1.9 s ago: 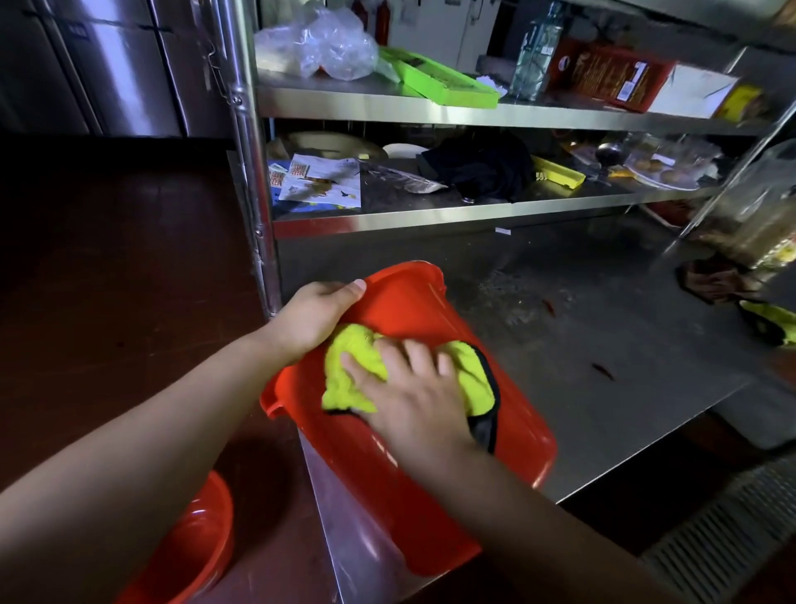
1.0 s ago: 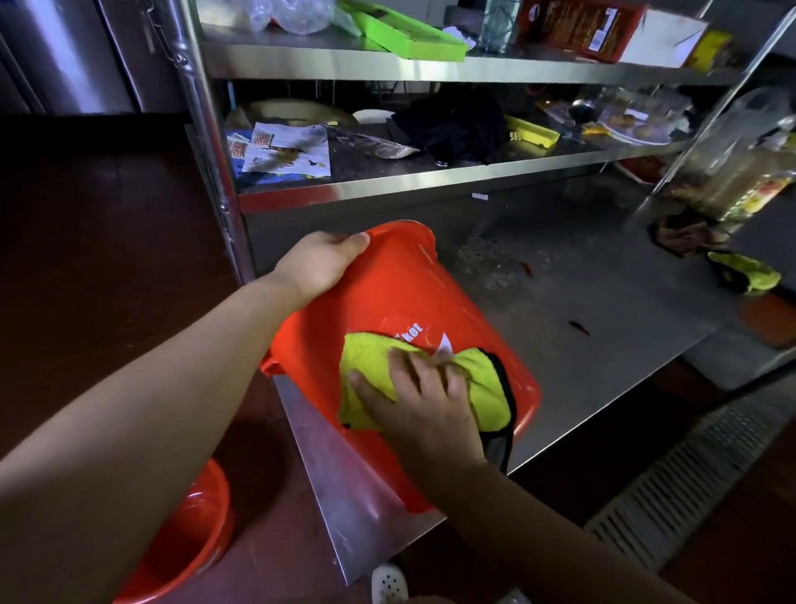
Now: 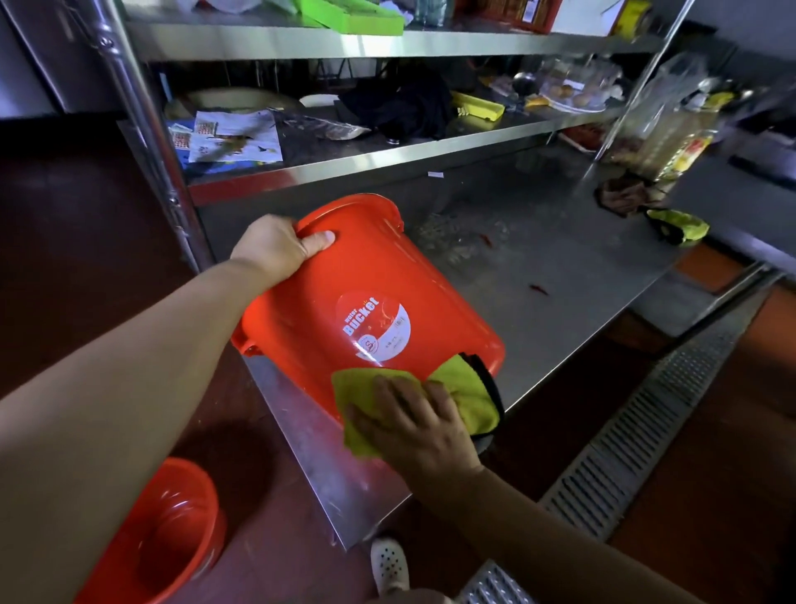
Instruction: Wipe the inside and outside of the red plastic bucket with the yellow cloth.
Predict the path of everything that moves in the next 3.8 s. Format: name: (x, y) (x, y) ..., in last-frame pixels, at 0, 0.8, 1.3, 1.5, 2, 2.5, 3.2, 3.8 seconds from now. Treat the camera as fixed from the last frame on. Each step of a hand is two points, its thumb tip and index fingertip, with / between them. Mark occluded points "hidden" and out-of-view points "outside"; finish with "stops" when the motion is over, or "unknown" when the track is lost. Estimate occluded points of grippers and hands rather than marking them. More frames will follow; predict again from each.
red plastic bucket: (367, 318) (341, 344) (343, 331) (343, 327) (353, 337) (301, 338) (346, 337) (335, 329)
yellow cloth with dark trim: (417, 401) (349, 264) (382, 322) (405, 379) (364, 231) (353, 379) (352, 234) (374, 336)
left hand: (336, 230)/(310, 252) (270, 214)/(273, 252) (284, 213)/(288, 240) (296, 210)/(312, 200) (306, 198)/(300, 203) (191, 246)/(214, 238) (310, 197)/(308, 208) (286, 200)/(289, 210)
right hand: (378, 430)/(351, 403) (318, 283)/(309, 258) (359, 356)/(341, 321) (393, 422)/(369, 389) (348, 241)/(354, 230) (335, 427)/(308, 392) (338, 240)/(342, 228) (353, 364)/(332, 330)

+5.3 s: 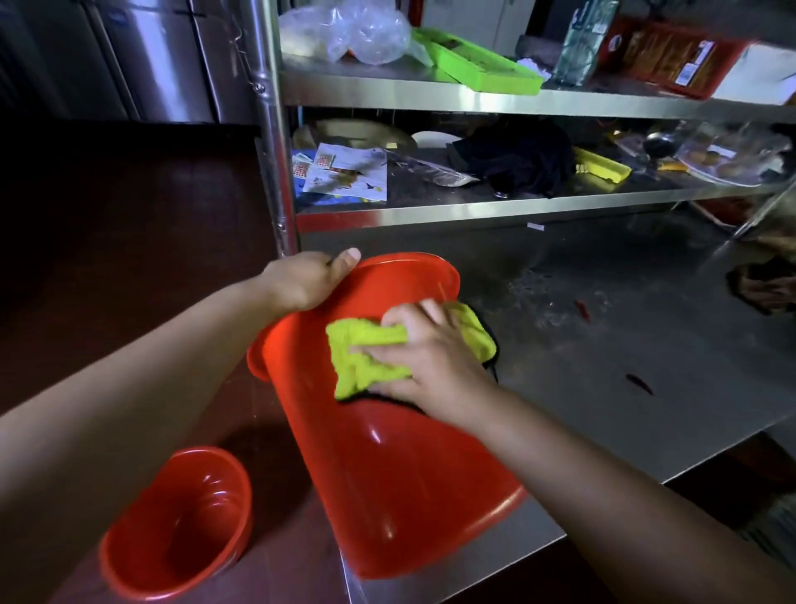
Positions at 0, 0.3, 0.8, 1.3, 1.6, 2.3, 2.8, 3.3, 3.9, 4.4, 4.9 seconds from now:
red plastic bucket: (386, 411) (404, 389) (405, 395) (399, 397) (411, 399) (406, 388) (420, 375) (409, 383) (390, 422) (395, 421) (397, 414)
yellow cloth with dark trim: (400, 351) (422, 283) (383, 380) (424, 291) (432, 323) (485, 332) (457, 472) (525, 379) (386, 384) (437, 299) (413, 432)
left hand: (359, 250)/(334, 273) (336, 275)/(333, 296) (313, 291)/(324, 323) (322, 290)/(337, 321) (329, 295)/(347, 319) (337, 284)/(325, 331) (355, 272)/(341, 319) (315, 296)/(310, 341) (305, 281)/(301, 326) (310, 294)/(313, 337) (330, 283)/(315, 321)
right hand: (366, 381)/(355, 348) (399, 290)/(412, 275) (342, 399)/(319, 359) (402, 286)/(415, 269) (396, 331)/(404, 289) (463, 320)/(479, 314) (419, 494)/(392, 454) (512, 371)/(522, 377) (330, 423)/(324, 367) (417, 290)/(429, 305) (361, 469)/(340, 420)

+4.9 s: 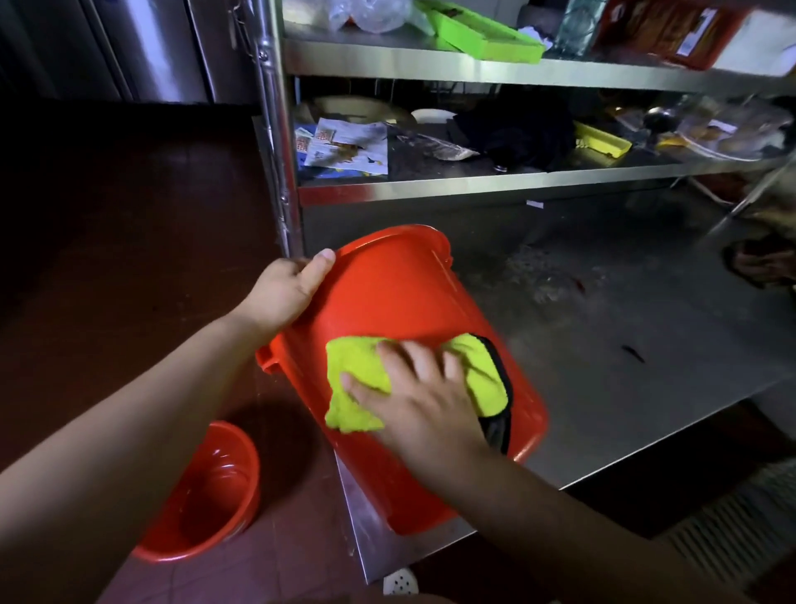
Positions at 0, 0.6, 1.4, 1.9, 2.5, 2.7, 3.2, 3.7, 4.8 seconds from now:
red plastic bucket: (400, 371) (407, 367) (422, 367) (384, 384) (394, 367) (391, 368) (400, 360) (398, 376) (422, 329)
yellow cloth with dark trim: (417, 384) (488, 313) (537, 363) (399, 367) (426, 269) (454, 315) (469, 430) (435, 291) (618, 315)
left hand: (336, 245)/(321, 286) (360, 274)/(347, 284) (349, 285)/(342, 308) (330, 229)/(319, 279) (356, 267)/(331, 282) (352, 264)/(326, 283) (383, 256)/(349, 272) (343, 269)/(336, 277) (444, 287)/(390, 264)
right hand: (368, 418)/(348, 374) (476, 305)/(485, 312) (530, 355)/(534, 376) (347, 402)/(338, 357) (414, 274)/(414, 264) (447, 328)/(442, 314) (438, 469)/(422, 418) (424, 303)/(433, 296) (624, 285)/(617, 286)

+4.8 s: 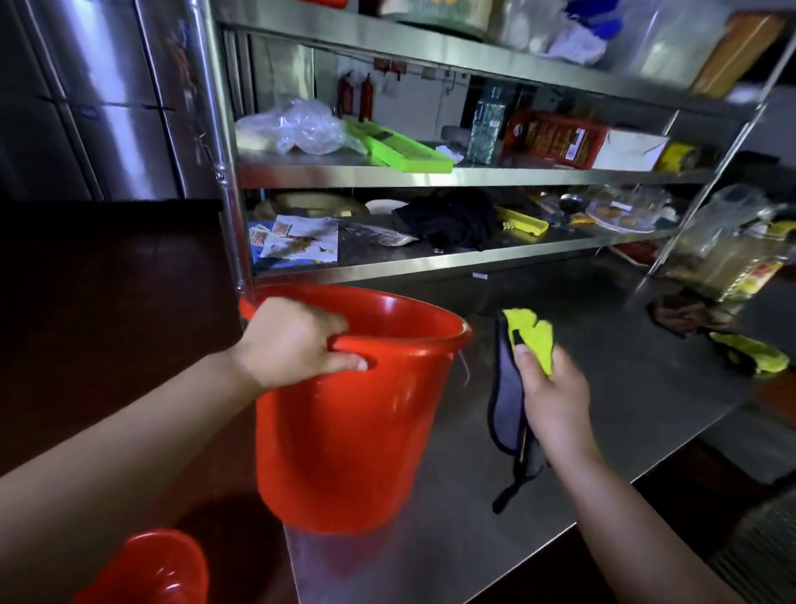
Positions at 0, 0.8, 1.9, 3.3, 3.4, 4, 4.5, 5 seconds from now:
red plastic bucket: (351, 401) (329, 406) outside outside outside outside stops
red plastic bucket: (152, 573) (152, 573) (152, 573) (152, 573) (152, 573) outside outside (74, 538)
yellow cloth with dark trim: (520, 374) (405, 460) outside outside outside outside (148, 589) (61, 547)
left hand: (366, 362)/(321, 344) (278, 506)/(269, 460) outside outside outside outside outside outside
right hand: (520, 347)/(515, 349) (400, 503)/(384, 461) outside outside outside outside (145, 601)/(144, 585) (46, 560)/(58, 541)

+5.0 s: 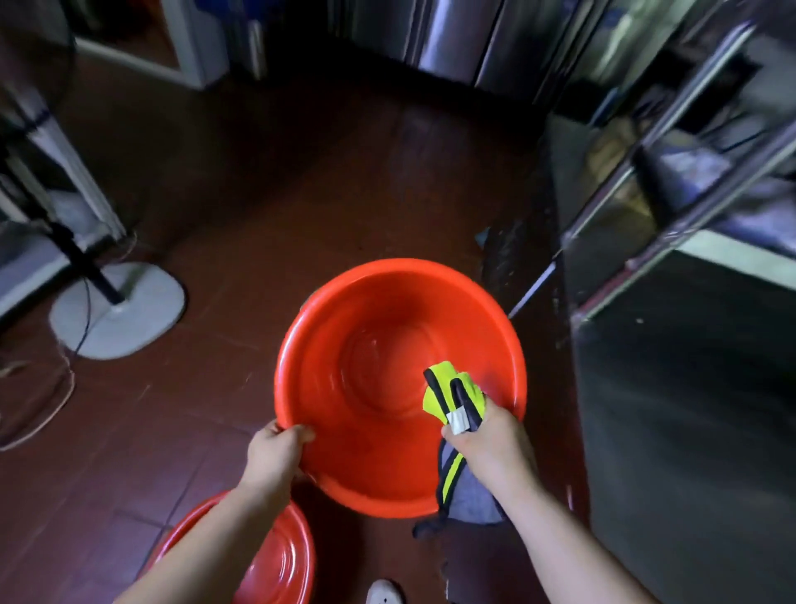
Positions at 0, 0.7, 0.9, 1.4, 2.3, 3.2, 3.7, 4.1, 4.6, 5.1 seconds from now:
red plastic bucket: (400, 386) outside outside outside outside outside outside outside outside outside
yellow cloth with dark trim: (458, 423) outside outside outside (726, 501) (749, 537) outside (715, 554) (738, 531) (713, 591)
left hand: (310, 434)/(311, 429) (606, 498)/(613, 482) (687, 522)/(710, 521) (648, 569)/(631, 539) (641, 538)/(634, 517) (657, 538)/(654, 542) (657, 597)/(659, 577) (665, 552)/(661, 554) (625, 564)/(624, 561) (642, 553)/(649, 551)
right hand: (443, 426)/(457, 416) outside outside outside (696, 480)/(708, 458) (712, 511)/(718, 488) outside/(662, 571) (690, 544)/(689, 511) (694, 504)/(715, 474) (691, 602)/(676, 546)

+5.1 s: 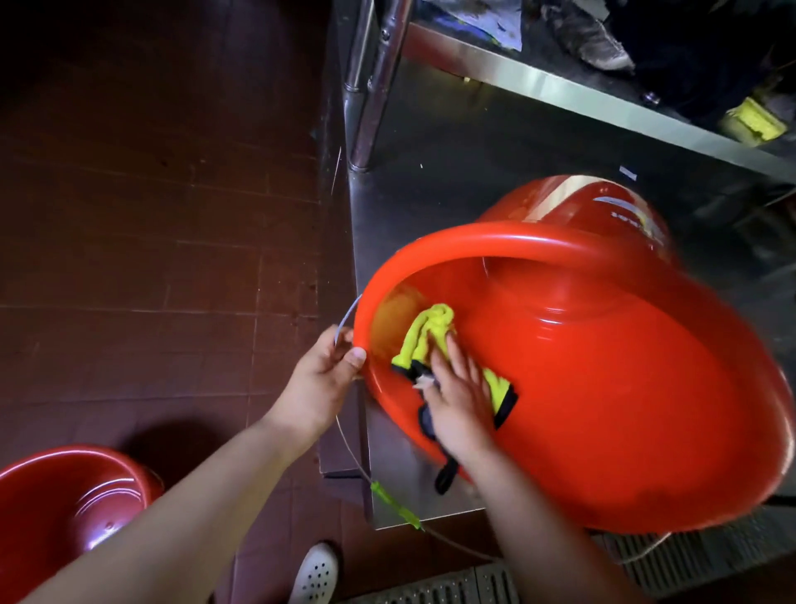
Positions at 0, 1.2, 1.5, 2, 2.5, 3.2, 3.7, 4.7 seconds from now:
red plastic bucket: (572, 355) (561, 339) (548, 325) (561, 334) (545, 328) (569, 342) (561, 336) (554, 339)
yellow cloth with dark trim: (448, 367) (468, 337) (496, 307) (418, 383) (499, 313) (441, 368) (499, 315) (500, 316)
left hand: (365, 350)/(366, 345) (357, 316)/(359, 301) (348, 313)/(347, 290) (366, 347)/(365, 341) (370, 291)/(368, 273) (379, 339)/(376, 329) (378, 323)/(370, 309) (369, 359)/(366, 334)
right hand: (425, 380)/(427, 344) (447, 340)/(447, 313) (474, 311)/(475, 280) (383, 400)/(394, 384) (477, 304)/(487, 283) (419, 379)/(430, 328) (471, 314)/(477, 285) (475, 318)/(478, 288)

